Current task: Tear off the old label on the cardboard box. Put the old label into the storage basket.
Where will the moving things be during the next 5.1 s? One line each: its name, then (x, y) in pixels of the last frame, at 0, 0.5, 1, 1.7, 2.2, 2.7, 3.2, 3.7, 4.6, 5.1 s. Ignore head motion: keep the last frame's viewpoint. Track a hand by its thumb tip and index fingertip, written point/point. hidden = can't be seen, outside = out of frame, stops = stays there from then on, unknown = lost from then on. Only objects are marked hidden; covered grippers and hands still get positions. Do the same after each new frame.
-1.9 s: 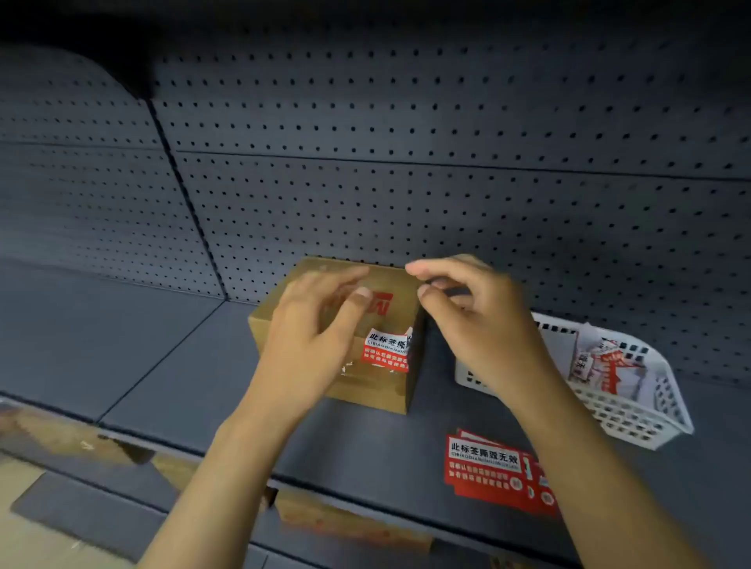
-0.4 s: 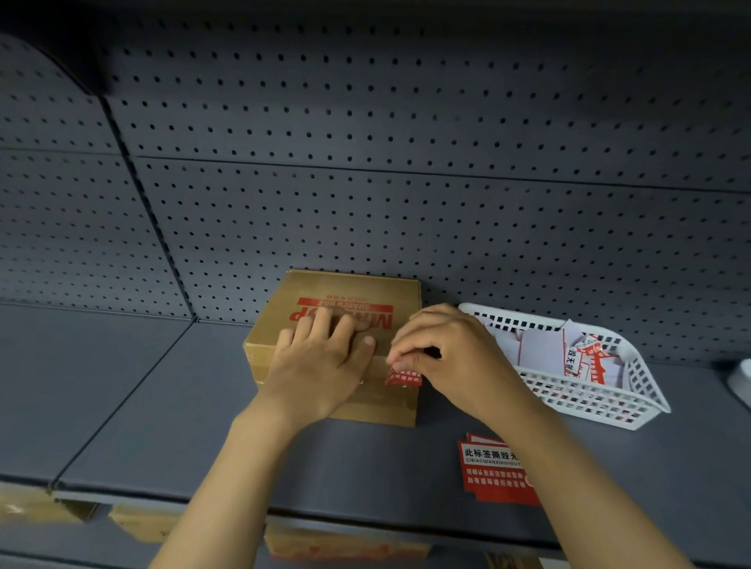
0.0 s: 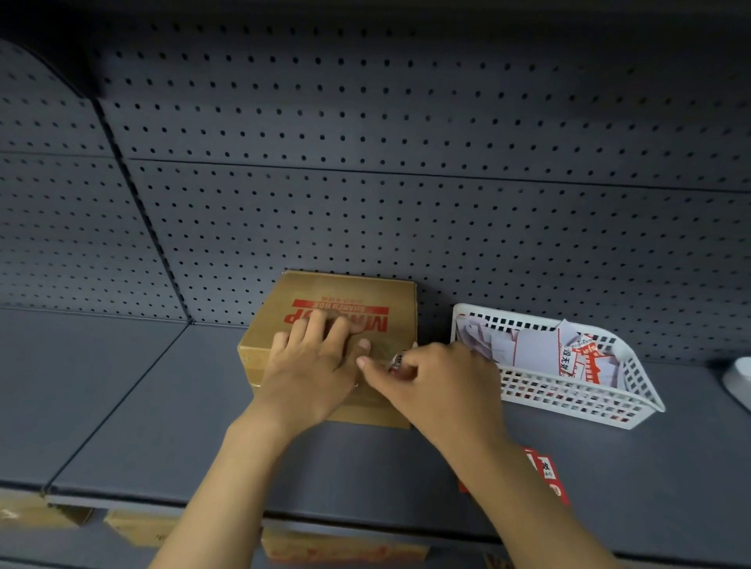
old red and white label: (397, 363) (413, 378) (432, 382) (501, 371) (480, 335) (484, 321) (467, 320) (494, 333) (553, 359) (544, 358)
left hand: (365, 342)/(355, 338) (366, 340)/(362, 330) (362, 337)/(361, 330) (456, 292)/(469, 305) (482, 326)/(489, 325) (498, 340)/(515, 329) (458, 321)/(470, 337) (485, 323)/(487, 308) (536, 334)/(532, 343) (543, 308)/(549, 291)
right hand: (364, 360)/(413, 390) (416, 368)/(444, 402) (443, 380)/(453, 404) (510, 349)/(530, 391) (496, 333)/(530, 373) (485, 318)/(481, 352) (476, 318)/(475, 314) (526, 340)/(484, 326) (565, 346)/(545, 347) (563, 321)/(544, 322)

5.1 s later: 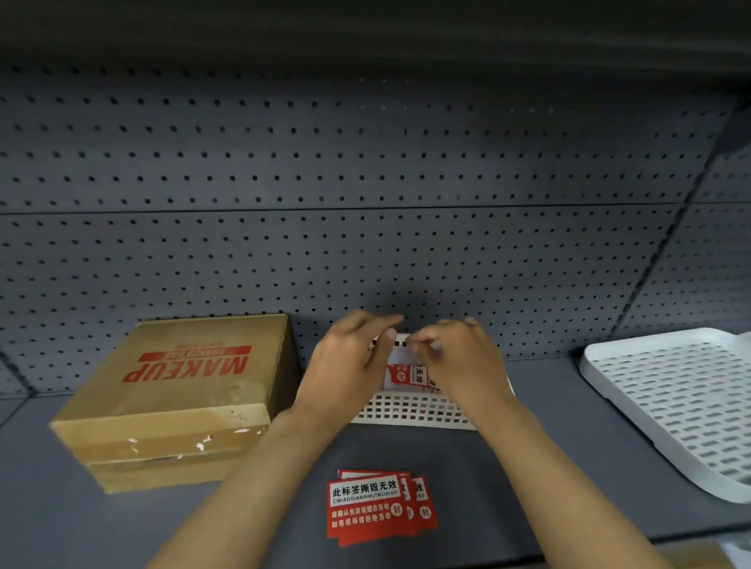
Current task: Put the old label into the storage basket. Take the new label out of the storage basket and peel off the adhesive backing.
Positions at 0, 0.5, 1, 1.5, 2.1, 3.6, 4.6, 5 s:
new red and white label: (366, 502) (366, 502) (366, 502) (364, 486) (355, 428) (259, 432) (244, 433) (294, 371)
left hand: (390, 331)/(399, 313) (339, 412)/(357, 386) (345, 533)/(333, 474) (336, 486)/(327, 486) (321, 445)/(322, 431) (238, 401)/(260, 402) (228, 398)/(235, 421) (206, 378)/(214, 405)
right hand: (418, 339)/(405, 341) (359, 436)/(352, 403) (359, 535)/(359, 474) (363, 480)/(366, 450) (355, 413)/(367, 393) (255, 403)/(244, 399) (252, 397)/(235, 404) (321, 348)/(305, 359)

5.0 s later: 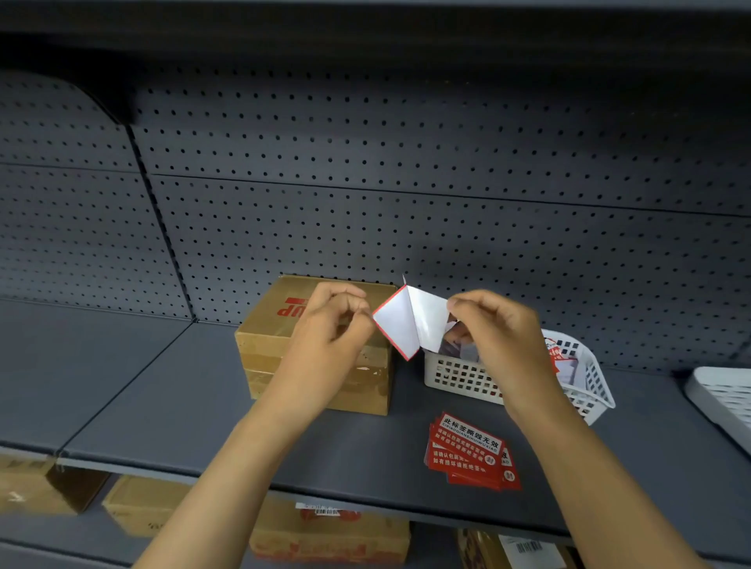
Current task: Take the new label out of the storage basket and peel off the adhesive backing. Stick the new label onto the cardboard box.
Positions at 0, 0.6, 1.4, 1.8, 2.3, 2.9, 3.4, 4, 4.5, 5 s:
new red and white label: (429, 318) (536, 287) (582, 289) (512, 275) (328, 295) (296, 369) (298, 374) (301, 373) (290, 374) (294, 373)
white backing paper with red edge: (395, 321) (406, 297) (480, 344) stops
left hand: (365, 310)/(374, 330) (369, 288)/(385, 315) (493, 296)/(511, 298) (511, 300)/(510, 256) (305, 286)/(304, 257) (277, 356)/(273, 324) (285, 361)/(264, 331) (285, 363)/(265, 348) (278, 357)/(272, 324) (281, 366)/(276, 322)
right hand: (454, 303)/(444, 308) (578, 289)/(560, 300) (610, 281)/(594, 289) (515, 280)/(499, 272) (361, 292)/(366, 296) (325, 368)/(327, 376) (329, 375)/(332, 383) (328, 374)/(331, 383) (292, 365)/(320, 394) (300, 363)/(332, 391)

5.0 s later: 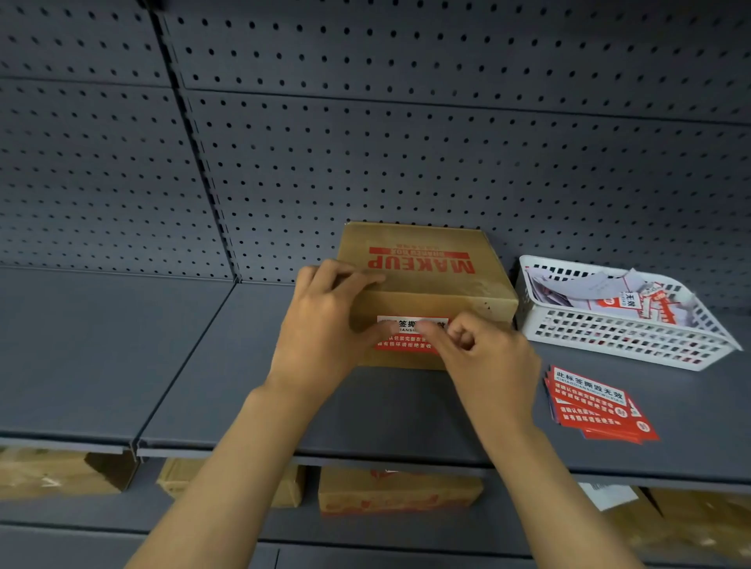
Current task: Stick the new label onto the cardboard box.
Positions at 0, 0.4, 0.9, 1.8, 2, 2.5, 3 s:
left hand: (392, 327)/(378, 276) (382, 337)/(373, 278) (384, 345)/(373, 277) (381, 347)/(371, 278) (381, 352)/(371, 278) (397, 342)/(377, 279) (370, 321)/(377, 276)
right hand: (420, 322)/(458, 352) (435, 326)/(475, 356) (428, 339)/(472, 367) (429, 346)/(475, 369) (437, 349)/(483, 373) (437, 346)/(483, 371) (450, 328)/(490, 355)

